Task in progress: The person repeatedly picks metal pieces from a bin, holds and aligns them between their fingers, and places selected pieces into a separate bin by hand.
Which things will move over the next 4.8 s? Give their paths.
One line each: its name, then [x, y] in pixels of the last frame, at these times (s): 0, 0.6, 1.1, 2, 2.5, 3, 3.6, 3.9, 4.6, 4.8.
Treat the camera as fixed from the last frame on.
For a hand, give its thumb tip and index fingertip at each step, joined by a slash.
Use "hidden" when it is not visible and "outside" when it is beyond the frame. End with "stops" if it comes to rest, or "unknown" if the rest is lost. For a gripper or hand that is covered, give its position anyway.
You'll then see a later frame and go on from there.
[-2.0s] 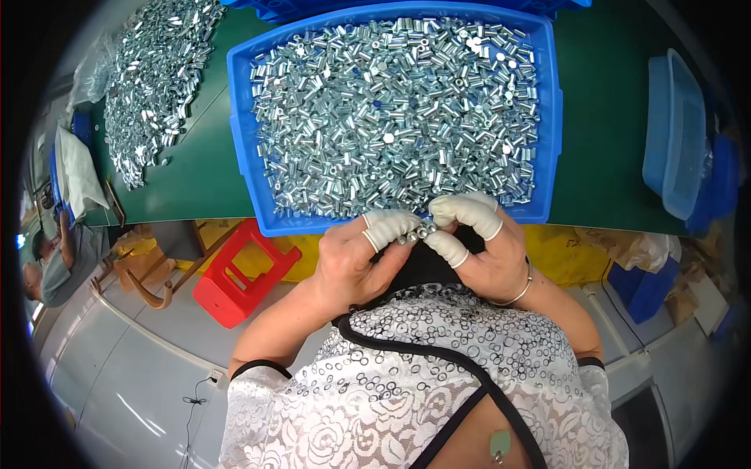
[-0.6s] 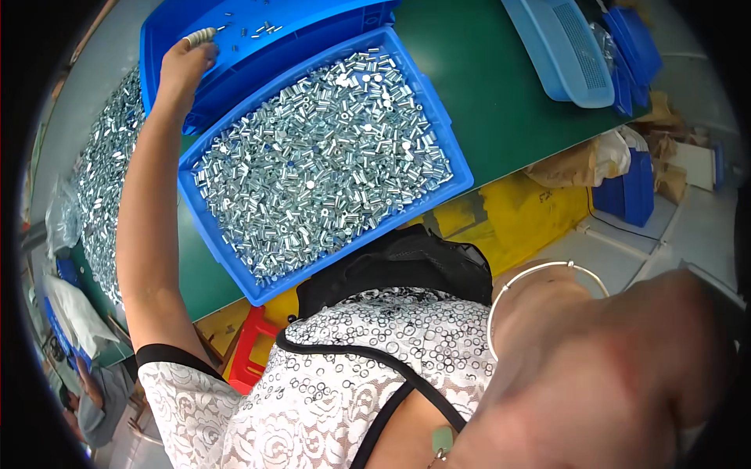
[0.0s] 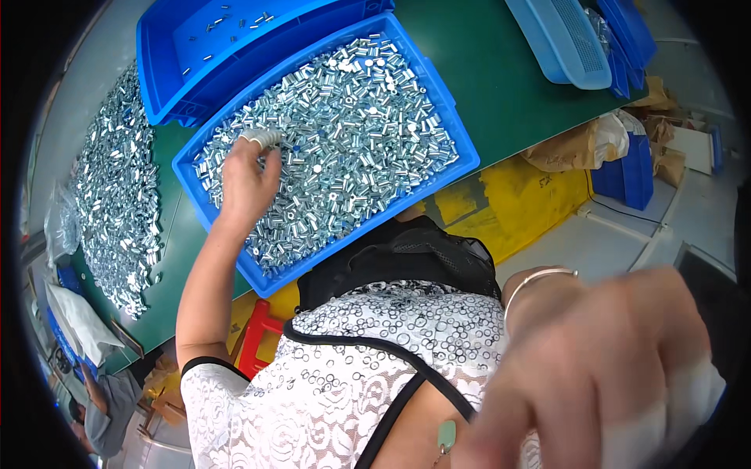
bunch of small silver metal sleeves: hidden hidden [263, 200] [297, 217] [314, 227] [328, 253] [298, 287] [284, 268] hidden hidden
left hand: [273, 152]/[278, 138] [285, 164]/[282, 159] [282, 189]/[278, 189] [295, 230]/[292, 208] [321, 232]/[309, 218] [326, 259]/[314, 252] [301, 288]/[285, 281] [289, 277]/[287, 265] [208, 40]/[195, 31] [297, 89]/[300, 74]
right hand: [512, 234]/[483, 267] [370, 160]/[366, 157] [306, 153]/[305, 145] [311, 208]/[309, 217] [330, 225]/[325, 229] [341, 262]/[331, 245] [308, 292]/[299, 276] [301, 282]/[286, 263] [441, 173]/[431, 157] [433, 160]/[423, 148]

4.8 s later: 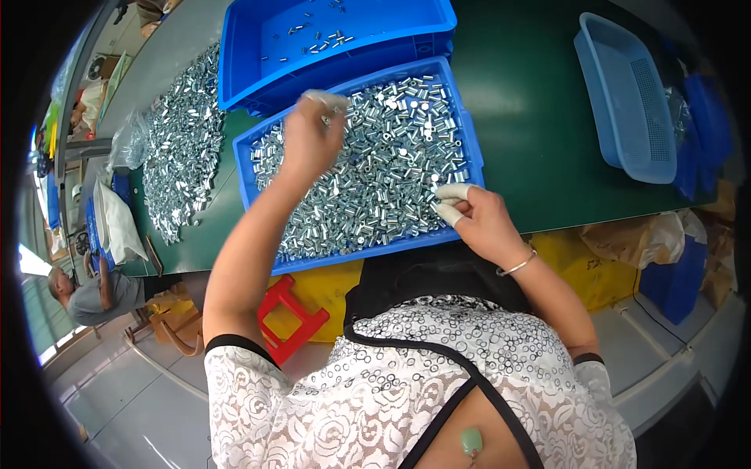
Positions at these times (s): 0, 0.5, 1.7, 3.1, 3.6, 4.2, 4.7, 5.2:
bunch of small silver metal sleeves: hidden [398, 175] [387, 164] [288, 258] [280, 257] [283, 264] [283, 275] [296, 274]
left hand: [340, 116]/[344, 104] [384, 175]/[384, 169] [385, 172]/[384, 163] [292, 269]/[283, 253] [282, 265]/[279, 254] [282, 266]/[280, 258] [283, 278]/[281, 270] [298, 281]/[296, 266]
right hand: [442, 211]/[438, 197] [408, 184]/[413, 176] [405, 169]/[405, 163] [299, 266]/[293, 253] [289, 266]/[286, 255] [292, 270]/[282, 246] [292, 282]/[277, 256] [302, 285]/[288, 255]

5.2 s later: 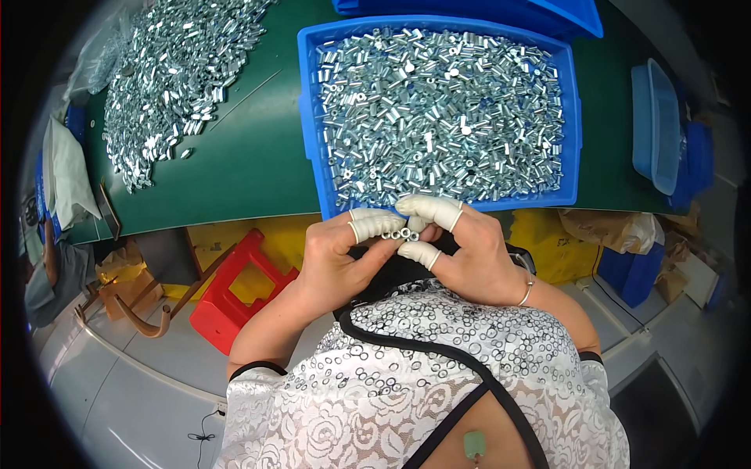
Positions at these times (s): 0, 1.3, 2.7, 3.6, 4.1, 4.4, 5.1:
bunch of small silver metal sleeves: hidden hidden [491, 80] [531, 182] [475, 186] [432, 188] [389, 207]
left hand: [394, 245]/[398, 223] [465, 69]/[455, 67] [490, 89]/[480, 79] [518, 174]/[518, 182] [463, 173]/[467, 183] [417, 176]/[425, 188] [376, 192]/[383, 209]
right hand: [409, 251]/[402, 205] [526, 115]/[520, 104] [496, 93]/[497, 87] [538, 185]/[535, 169] [480, 195]/[477, 176] [437, 197]/[435, 178] [395, 214]/[391, 193]

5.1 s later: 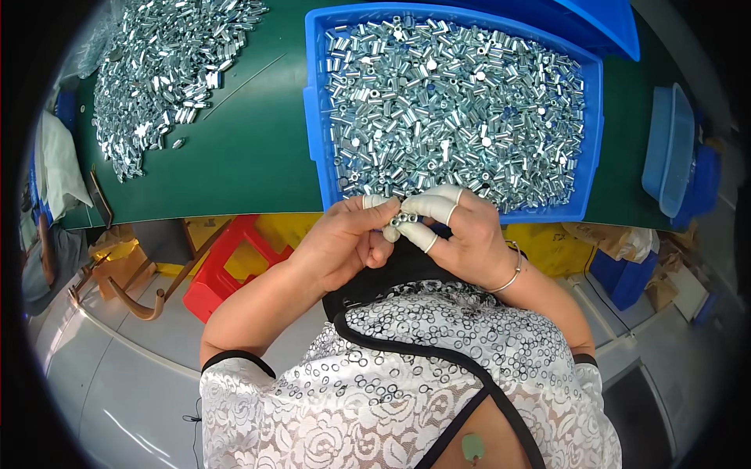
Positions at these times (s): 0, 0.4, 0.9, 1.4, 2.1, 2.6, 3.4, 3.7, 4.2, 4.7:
bunch of small silver metal sleeves: [405, 218] [408, 217] [511, 157] hidden hidden hidden hidden hidden hidden hidden
bunch of small silver metal sleeves: hidden hidden hidden hidden hidden hidden [478, 66] [476, 68] [479, 70] [499, 105]
left hand: [392, 201]/[398, 219] [392, 200]/[399, 216] [510, 176]/[503, 153] [478, 107]/[468, 88] [479, 70]/[472, 57] [485, 74]/[476, 65] [472, 79]/[463, 63] [470, 74]/[459, 65] [473, 77]/[464, 69] [496, 116]/[508, 92]
right hand: [410, 225]/[409, 204] [411, 226]/[408, 205] [520, 122]/[504, 123] [586, 5]/outside [506, 66]/[501, 56] [506, 71]/[508, 63] [494, 81]/[493, 76] [493, 81]/[489, 77] [493, 80]/[489, 76] [508, 120]/[507, 102]

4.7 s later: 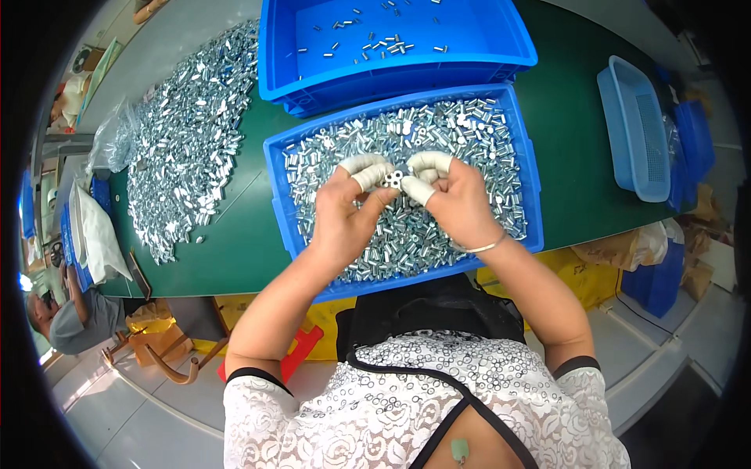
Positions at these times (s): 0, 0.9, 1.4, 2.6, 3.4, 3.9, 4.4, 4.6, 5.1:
bunch of small silver metal sleeves: [393, 179] [386, 268] [356, 277] [349, 283] [388, 181] hidden hidden hidden hidden
left hand: [390, 190]/[392, 168] [380, 278]/[382, 257] [353, 289]/[355, 265] [341, 267]/[356, 278] [386, 156]/[401, 160] [365, 40]/[359, 32] [424, 137]/[423, 132] [418, 143]/[413, 138] [417, 147]/[416, 141]
right hand: [406, 188]/[405, 172] [397, 271]/[397, 258] [369, 282]/[367, 273] [363, 285]/[361, 273] [480, 252]/[475, 230] [515, 233]/[511, 220] [447, 142]/[450, 136] [450, 145]/[454, 140] [448, 153]/[453, 148]

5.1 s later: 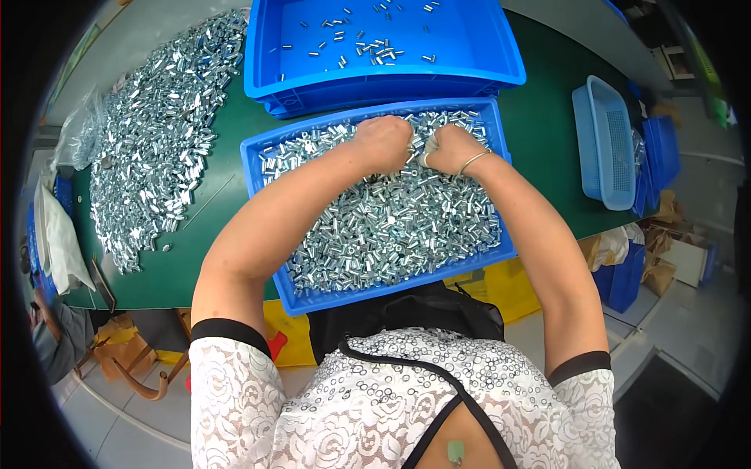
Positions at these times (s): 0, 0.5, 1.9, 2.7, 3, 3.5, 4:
bunch of small silver metal sleeves: hidden hidden [463, 254] [374, 275] [359, 288] [349, 315] [345, 309]
left hand: [398, 154]/[397, 148] [394, 163]/[387, 154] [448, 261]/[464, 245] [371, 285]/[370, 273] [360, 300]/[358, 285] [347, 318]/[344, 308] [346, 322]/[349, 304]
right hand: [428, 161]/[432, 156] [417, 169]/[424, 167] [466, 266]/[461, 251] [396, 284]/[383, 265] [372, 300]/[367, 282] [363, 323]/[357, 309] [356, 323]/[355, 308]

